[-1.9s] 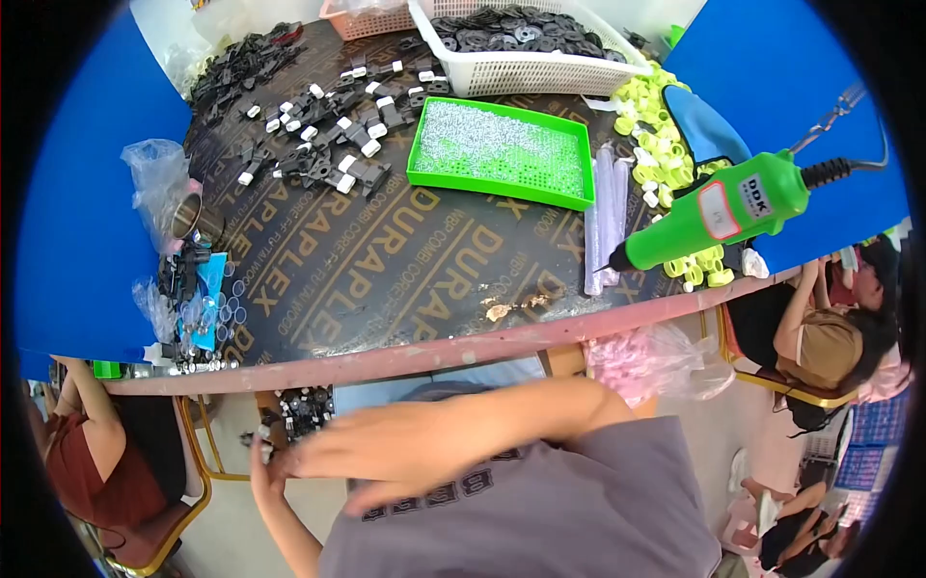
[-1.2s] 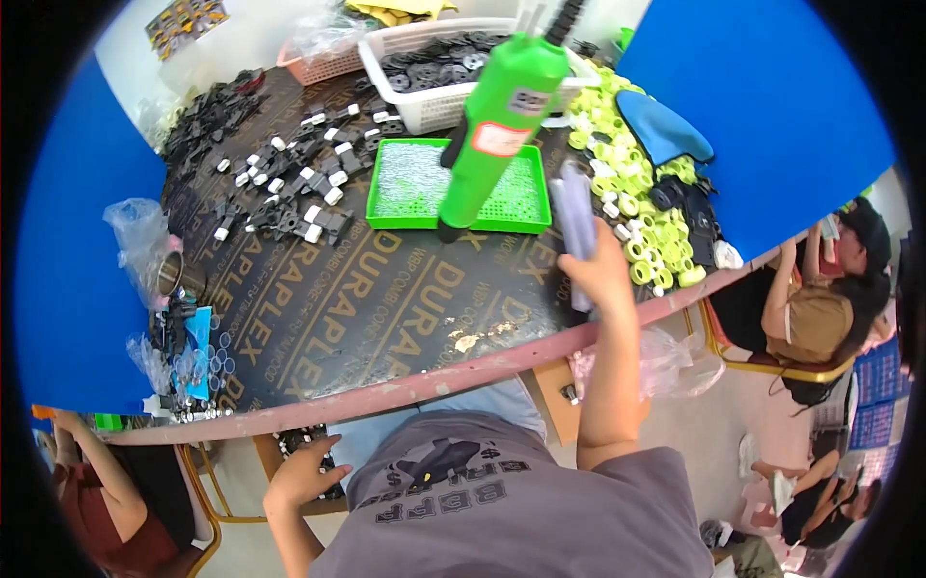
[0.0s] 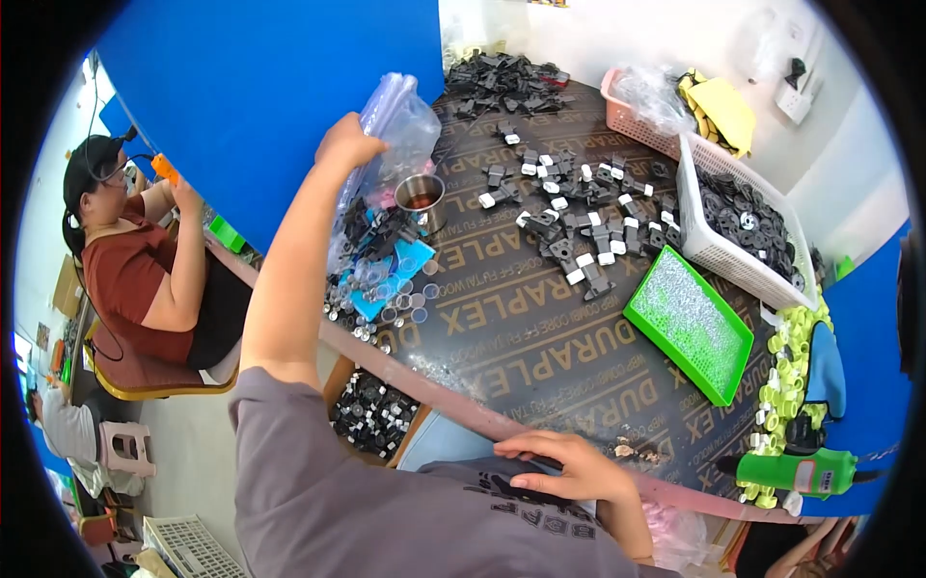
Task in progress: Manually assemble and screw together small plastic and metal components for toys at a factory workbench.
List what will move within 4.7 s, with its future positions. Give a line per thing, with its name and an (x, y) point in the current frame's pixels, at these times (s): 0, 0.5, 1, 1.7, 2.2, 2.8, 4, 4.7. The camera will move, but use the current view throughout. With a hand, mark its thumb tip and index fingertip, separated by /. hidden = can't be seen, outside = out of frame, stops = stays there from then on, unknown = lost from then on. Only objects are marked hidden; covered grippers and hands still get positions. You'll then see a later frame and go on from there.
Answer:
bundle of clear plastic tubes: (368, 152) (372, 138) (405, 128) (385, 122) (410, 163) (402, 174) stops
clear plastic bag of small parts: (409, 142) (409, 142) (427, 151) (455, 103) stops
black plastic part with white tip: hidden hidden hidden hidden hidden hidden (632, 371) (639, 419)
black plastic part with white tip: hidden hidden hidden hidden hidden hidden (566, 388) (587, 377)
black plastic part with white tip: hidden hidden hidden hidden hidden hidden (532, 403) (553, 402)
left hand: (383, 146)/(362, 130) (385, 144)/(368, 131) (411, 149)/(397, 137) (390, 133)/(378, 112) (418, 132)/(408, 113) (577, 279)/(576, 238) (601, 225)/(593, 196) (543, 411)/(561, 379)
right hand: (516, 483)/(502, 449) (526, 470)/(512, 443) (533, 456)/(518, 431) (532, 453)/(518, 430) (531, 447)/(518, 429) (578, 391)/(588, 359) (585, 415)/(588, 375) (649, 407)/(649, 395)

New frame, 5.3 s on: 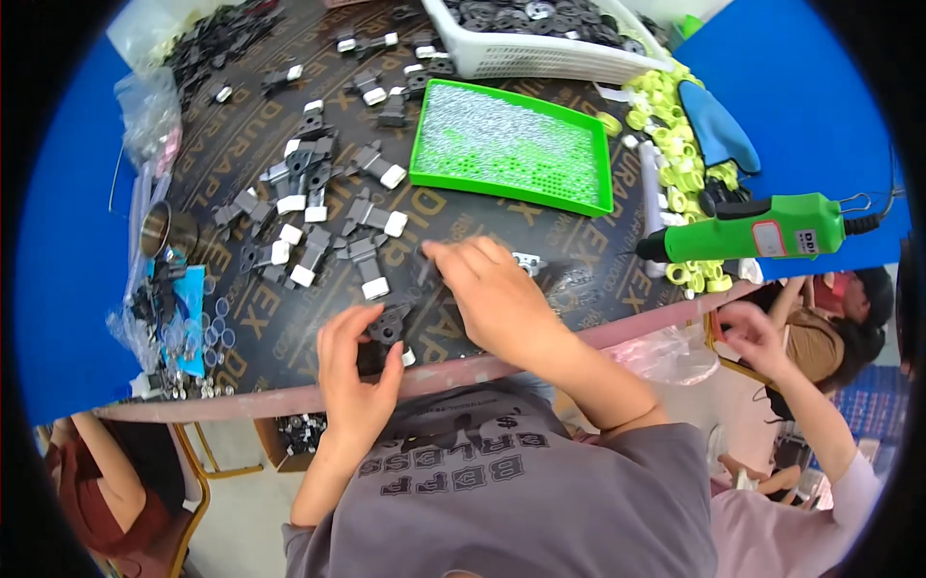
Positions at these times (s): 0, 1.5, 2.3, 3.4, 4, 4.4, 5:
black plastic part with white tip: (431, 267) (466, 296) hidden (510, 297) stops
black plastic part with white tip: (373, 218) (373, 218) (367, 218) (468, 291) stops
black plastic part with white tip: (392, 331) (423, 331) stops
black plastic part with white tip: (365, 264) (365, 264) (359, 322) stops
black plastic part with white tip: (282, 249) (282, 249) (282, 249) (252, 256) (262, 326) (270, 317) (270, 317)
black plastic part with white tip: (263, 256) (263, 256) (263, 256) (263, 256) (309, 270) (350, 258) (350, 258)
left hand: (393, 348)/(377, 308) (343, 306)/(336, 273) (353, 332)/(331, 288) (254, 308)/(243, 272) (255, 333)/(273, 306) (226, 345)/(252, 309) (240, 336)/(264, 305)
right hand: (457, 286)/(430, 245) (470, 308)/(463, 283) (405, 242)/(390, 206) (531, 309)/(541, 305) (315, 276)/(313, 233) (512, 403)/(504, 394) (560, 396)/(537, 386)

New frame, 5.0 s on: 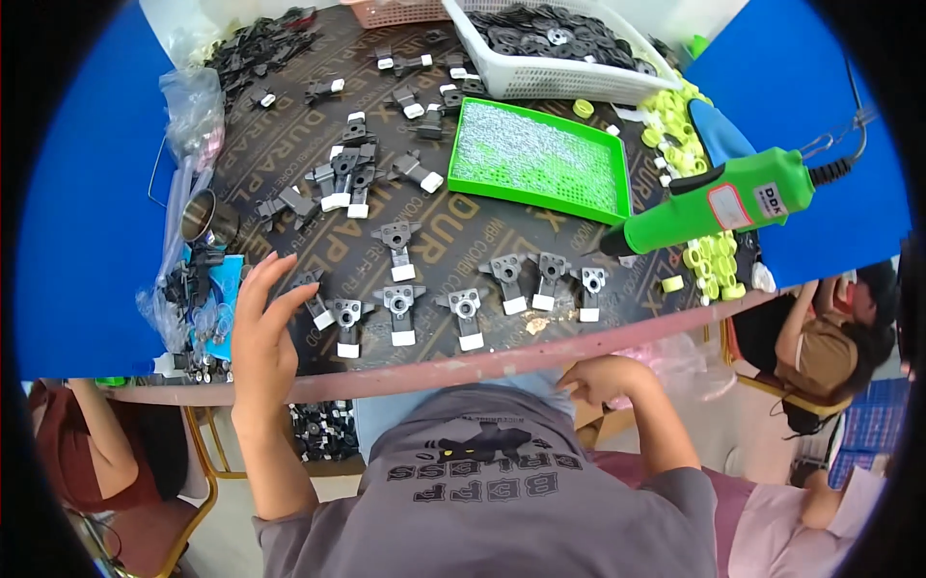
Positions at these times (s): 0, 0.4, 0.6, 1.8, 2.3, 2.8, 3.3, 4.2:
black plastic part with white tip: (508, 282) (508, 282) (508, 282) (508, 282) (508, 282) (508, 282) (508, 282) (463, 299)
black plastic part with white tip: (417, 173) (417, 173) (400, 169) (435, 239) (439, 232) stops
black plastic part with white tip: (298, 204) (294, 206) (304, 212) (274, 250) stops
black plastic part: (271, 211) hidden hidden (195, 210) (165, 275) hidden hidden hidden
black plastic part with white tip: (327, 186) (327, 186) (327, 186) (327, 186) (327, 186) (327, 186) (306, 164) (292, 334)
left hand: (276, 317)/(304, 288) (283, 224)/(287, 189) (312, 229)/(301, 200) (194, 224)/(193, 200) (155, 263)/(160, 243) (322, 215)/(296, 168) (339, 197)/(305, 138) (289, 346)/(286, 295)
right hand: (581, 400)/(559, 391) (449, 274)/(452, 259) (415, 176)/(417, 163) (450, 261)/(450, 231) (439, 322)/(434, 291) (457, 290)/(451, 257) (506, 314)/(492, 272) (452, 282)/(447, 241)

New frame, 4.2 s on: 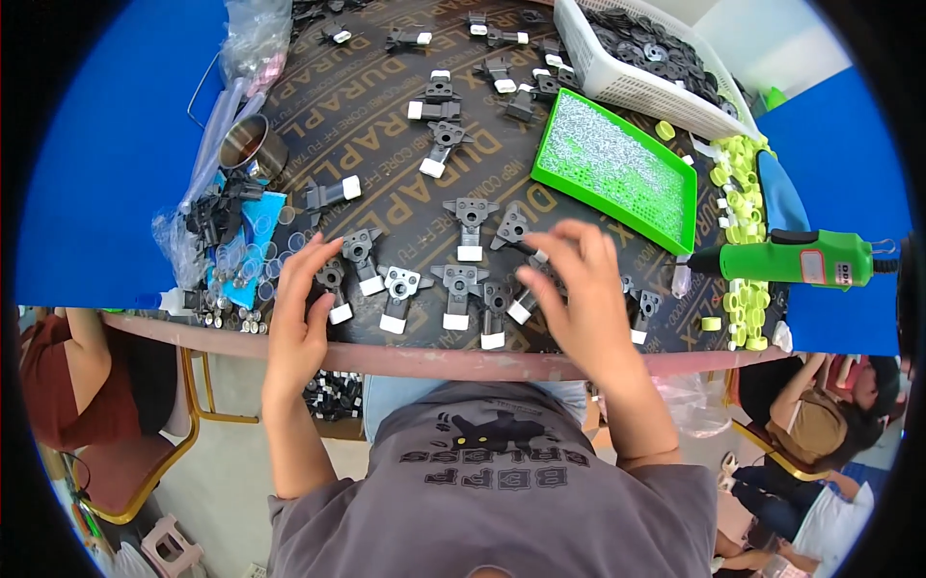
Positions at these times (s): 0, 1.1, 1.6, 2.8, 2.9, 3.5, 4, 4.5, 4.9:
black plastic part with white tip: (642, 314) (611, 294) (639, 309) (631, 307) stops
black plastic part with white tip: (528, 298) (523, 294) (555, 313) stops
black plastic part with white tip: (493, 314) (485, 271) (512, 290) stops
black plastic part with white tip: (459, 293) (447, 261) (495, 270) (445, 268) stops
stack of small metal bearings: hidden hidden hidden hidden (223, 310) (229, 311) (226, 304) (435, 331) (441, 310)
left hand: (325, 302)/(338, 247) (505, 354)/(515, 276) (544, 355)/(527, 315) (227, 315)/(214, 301) (231, 309)/(218, 296) (238, 308)/(227, 302) (230, 313)/(219, 305) (428, 343)/(423, 322) (421, 319)/(425, 305)
right hand: (526, 278)/(534, 236) (601, 324)/(613, 286) (626, 331)/(642, 311) (595, 306)/(592, 293) (578, 308)/(574, 295) (531, 312)/(522, 301) (484, 320)/(473, 309) (441, 356)/(434, 321) (445, 327)/(432, 292)

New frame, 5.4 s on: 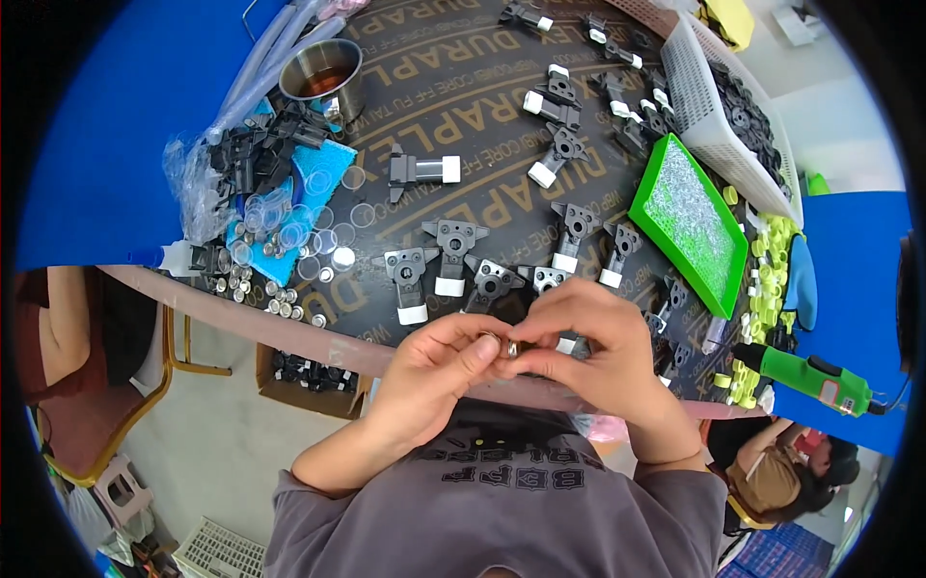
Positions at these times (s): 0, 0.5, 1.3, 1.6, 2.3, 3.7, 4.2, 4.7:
stack of small metal bearings: (509, 348) (515, 346) (502, 353) (484, 363) (429, 349) hidden (484, 324) (508, 320)
left hand: (481, 342)/(503, 323) (496, 344)/(527, 337) (481, 357)/(505, 342) (470, 366)/(494, 347) (433, 344)/(454, 310) (389, 350)/(413, 336) (453, 330)/(474, 309) (479, 315)/(501, 304)
right hand: (514, 367)/(517, 332) (520, 360)/(518, 332) (511, 361)/(510, 331) (500, 301)/(498, 275) (470, 235)/(469, 224) (421, 261)/(419, 244) (490, 348)/(489, 311) (525, 323)/(539, 301)

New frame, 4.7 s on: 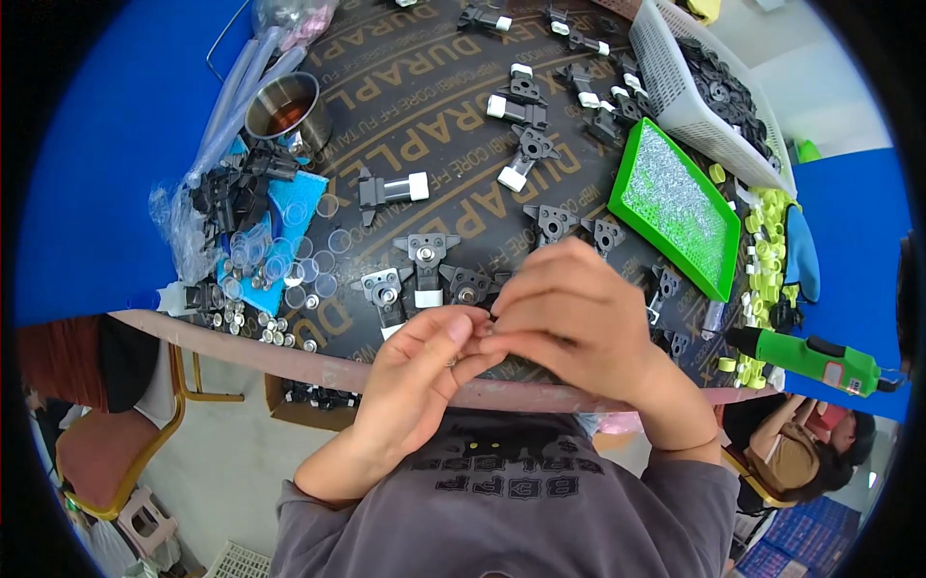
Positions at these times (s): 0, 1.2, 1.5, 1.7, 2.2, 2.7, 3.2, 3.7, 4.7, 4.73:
black plastic part with white tip: (392, 191) (392, 191) (394, 173) (396, 161) (421, 152) (397, 143) (400, 169) stops
stack of small metal bearings: (483, 329) (457, 360) (450, 367) hidden hidden hidden (439, 363) (439, 330) hidden hidden
left hand: (456, 328)/(477, 313) (469, 346)/(486, 344) (468, 355)/(484, 355) (454, 354)/(474, 357) (466, 351)/(482, 351) (463, 361)/(487, 356) (431, 332)/(453, 323) (432, 325)/(448, 297) (473, 369)/(484, 364) (477, 372)/(488, 368)
right hand: (499, 332)/(508, 310) (462, 167)/(468, 137) (384, 214)/(351, 179) (394, 176)/(378, 142) (412, 160)/(395, 129) (388, 160)/(380, 128) (435, 312)/(422, 271) (387, 153)/(397, 142) (522, 166)/(514, 150) (521, 179)/(510, 158)

